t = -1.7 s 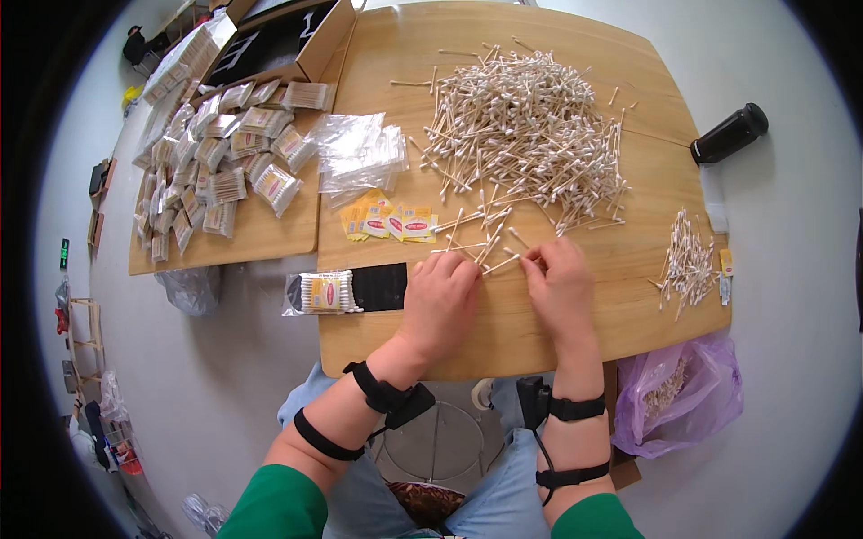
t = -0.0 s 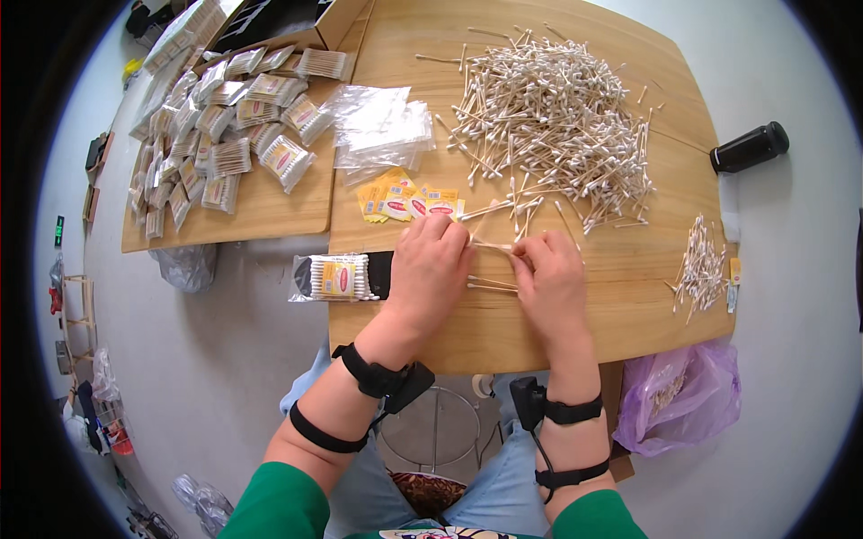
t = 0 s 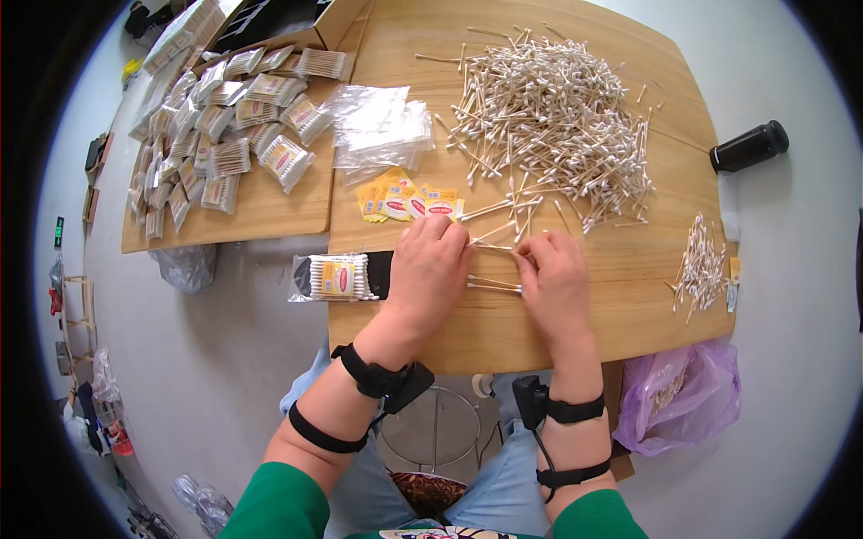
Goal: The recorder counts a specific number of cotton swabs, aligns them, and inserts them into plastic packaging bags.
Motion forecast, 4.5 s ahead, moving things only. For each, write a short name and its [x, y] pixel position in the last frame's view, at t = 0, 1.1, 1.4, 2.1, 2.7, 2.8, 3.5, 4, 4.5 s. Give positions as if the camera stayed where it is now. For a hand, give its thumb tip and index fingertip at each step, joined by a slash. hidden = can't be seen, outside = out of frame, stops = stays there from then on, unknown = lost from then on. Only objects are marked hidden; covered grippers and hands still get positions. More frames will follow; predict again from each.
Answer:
left hand: [466, 248]/[459, 243] [477, 267]/[474, 263] [478, 267]/[482, 255] [474, 253]/[476, 247] [492, 272]/[491, 263] [490, 268]/[490, 259] [520, 261]/[542, 228] [512, 238]/[510, 225] [506, 229]/[502, 226]
right hand: [521, 259]/[526, 253] [547, 259]/[550, 257] [532, 269]/[539, 266] [556, 252]/[564, 253] [522, 232]/[534, 222] [517, 231]/[530, 225] [580, 235]/[580, 223] [579, 241]/[579, 232] [553, 232]/[555, 234]

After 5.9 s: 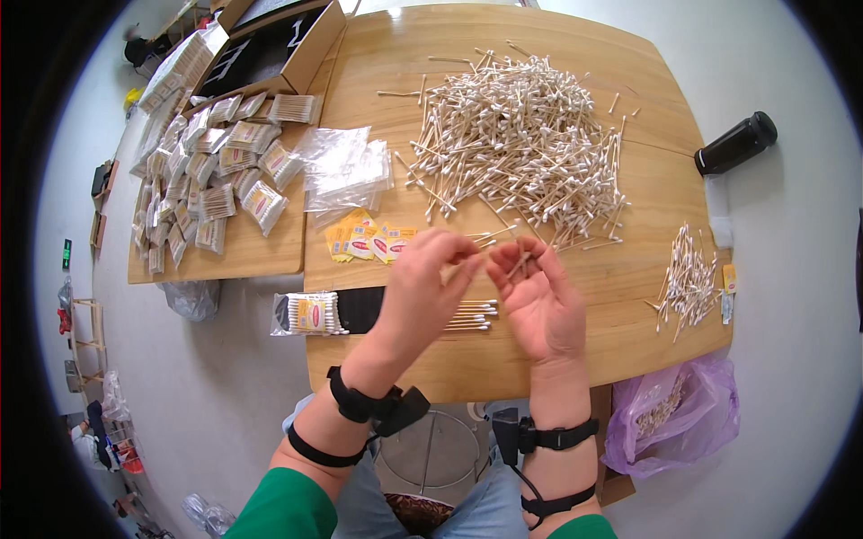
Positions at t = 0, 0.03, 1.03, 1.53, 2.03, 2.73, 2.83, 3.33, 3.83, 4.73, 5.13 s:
single cotton swab: [518, 264] [513, 263] [683, 269] hidden hidden hidden hidden hidden hidden hidden hidden
single cotton swab: hidden hidden hidden hidden [531, 273] [558, 244] [561, 244] hidden hidden hidden hidden
left hand: [474, 260]/[464, 255] [488, 266]/[477, 260] [467, 263]/[479, 239] [439, 276]/[442, 265] [449, 266]/[453, 248] [473, 275]/[491, 241] [472, 277]/[490, 239] [471, 269]/[489, 235] [468, 276]/[481, 251] [467, 285]/[470, 277] [469, 284]/[469, 277]
right hand: [554, 250]/[533, 238] [548, 248]/[525, 238] [677, 275]/[672, 267] [638, 276]/[651, 266] [537, 287]/[544, 284] [555, 269]/[560, 247] [557, 271]/[562, 249] [627, 271]/[646, 243] [647, 279]/[662, 262] [572, 273]/[583, 250] [570, 280]/[580, 273]

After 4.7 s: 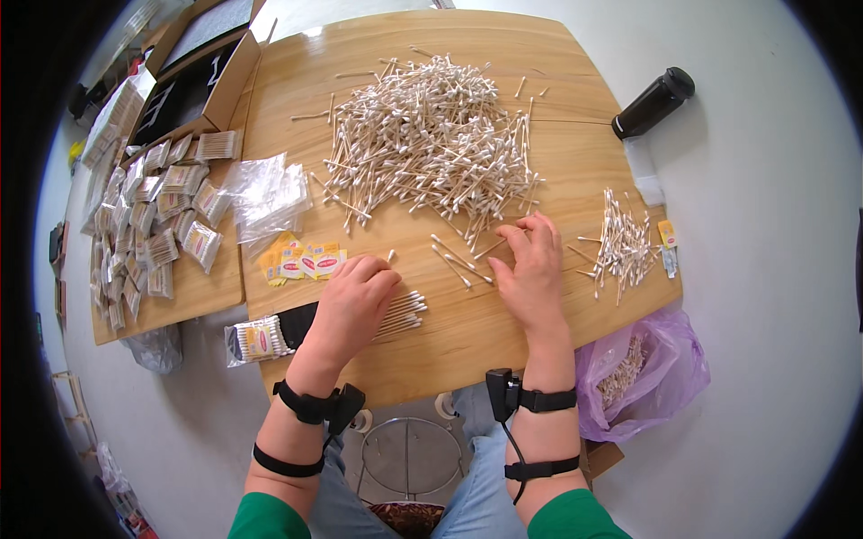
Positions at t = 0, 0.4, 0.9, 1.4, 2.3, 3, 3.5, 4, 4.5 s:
left hand: [394, 287]/[395, 280] [396, 287]/[395, 280] [383, 281]/[382, 267] unknown
right hand: [495, 258]/[502, 234] [495, 265]/[502, 257] [521, 249]/[514, 229] [499, 259]/[504, 252] [504, 280]/[513, 276] [477, 278]/[492, 262] [423, 293]/[420, 273] [444, 262]/[442, 234] [444, 262]/[452, 247]

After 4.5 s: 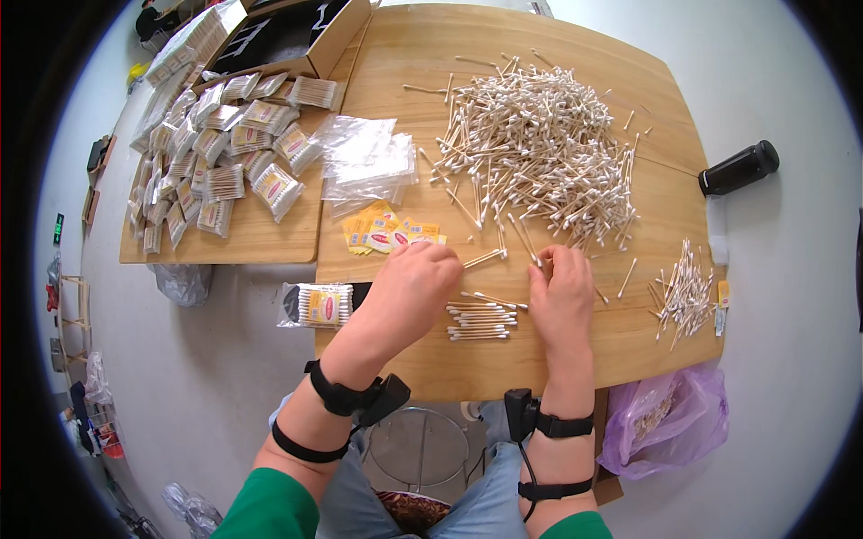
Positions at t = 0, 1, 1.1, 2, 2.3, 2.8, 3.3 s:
right hand: [531, 270]/[544, 258] [535, 267]/[542, 268] [535, 268]/[543, 268] [546, 271]/[552, 273] [535, 271]/[540, 267] [557, 256]/[554, 252] [508, 258]/[508, 252]

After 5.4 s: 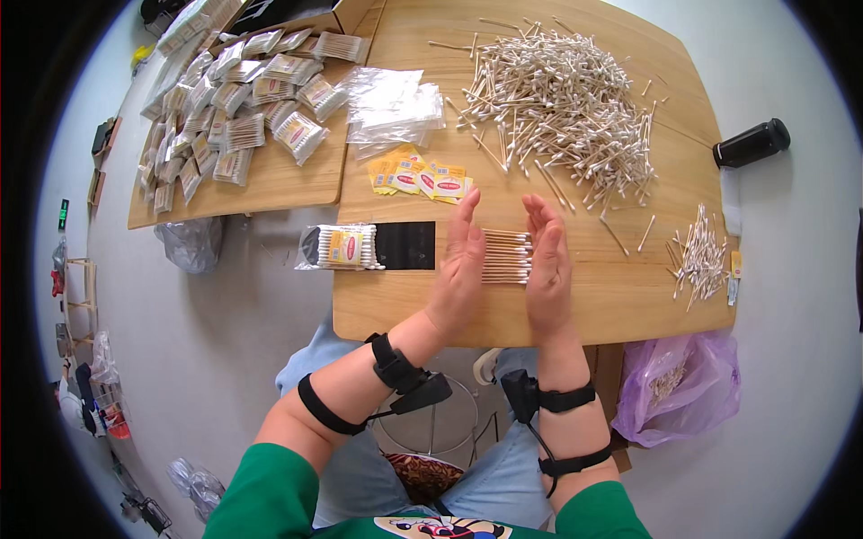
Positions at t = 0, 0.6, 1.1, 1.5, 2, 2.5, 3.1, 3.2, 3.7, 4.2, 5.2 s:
left hand: [477, 231]/[476, 192] [506, 254]/[502, 205] [506, 285]/[511, 232] unknown
right hand: [556, 228]/[532, 200] [564, 236]/[543, 233] [542, 264]/[535, 280] [536, 269]/[536, 284] [541, 262]/[533, 276] [540, 258]/[532, 270] [541, 253]/[532, 263] [541, 250]/[533, 260] [538, 250]/[532, 261] [538, 245]/[533, 255] [565, 236]/[564, 226]

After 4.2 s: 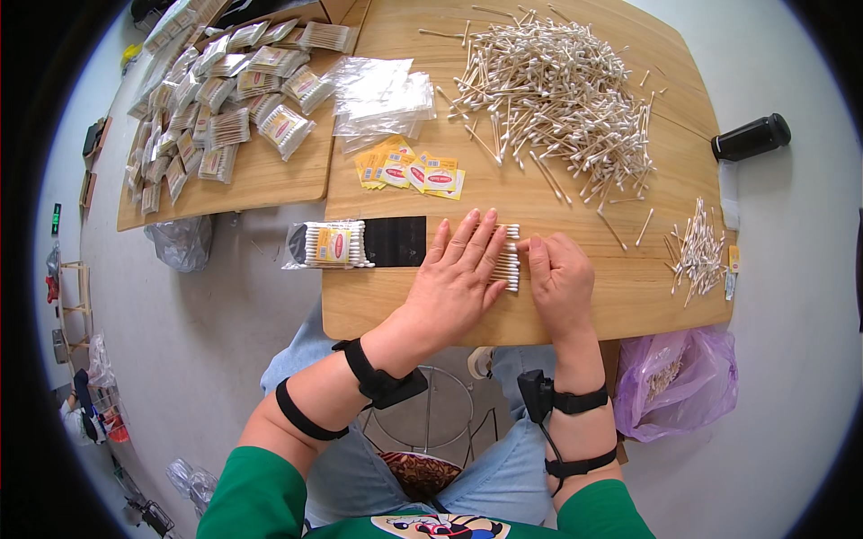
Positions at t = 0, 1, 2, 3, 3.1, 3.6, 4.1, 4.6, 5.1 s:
row of cotton swabs: hidden [497, 266] [488, 259] [391, 241] [390, 241] [392, 239] [389, 240] [389, 239] [364, 245]
small bunch of cotton swabs: hidden [540, 197] [559, 193] stops
right hand: [533, 240]/[528, 250] [560, 229]/[560, 219] [500, 281]/[509, 233] [404, 260]/[406, 210] [401, 258]/[404, 208] [403, 249]/[407, 205] [395, 252]/[406, 208] [389, 276]/[423, 203] [352, 290]/[385, 215]

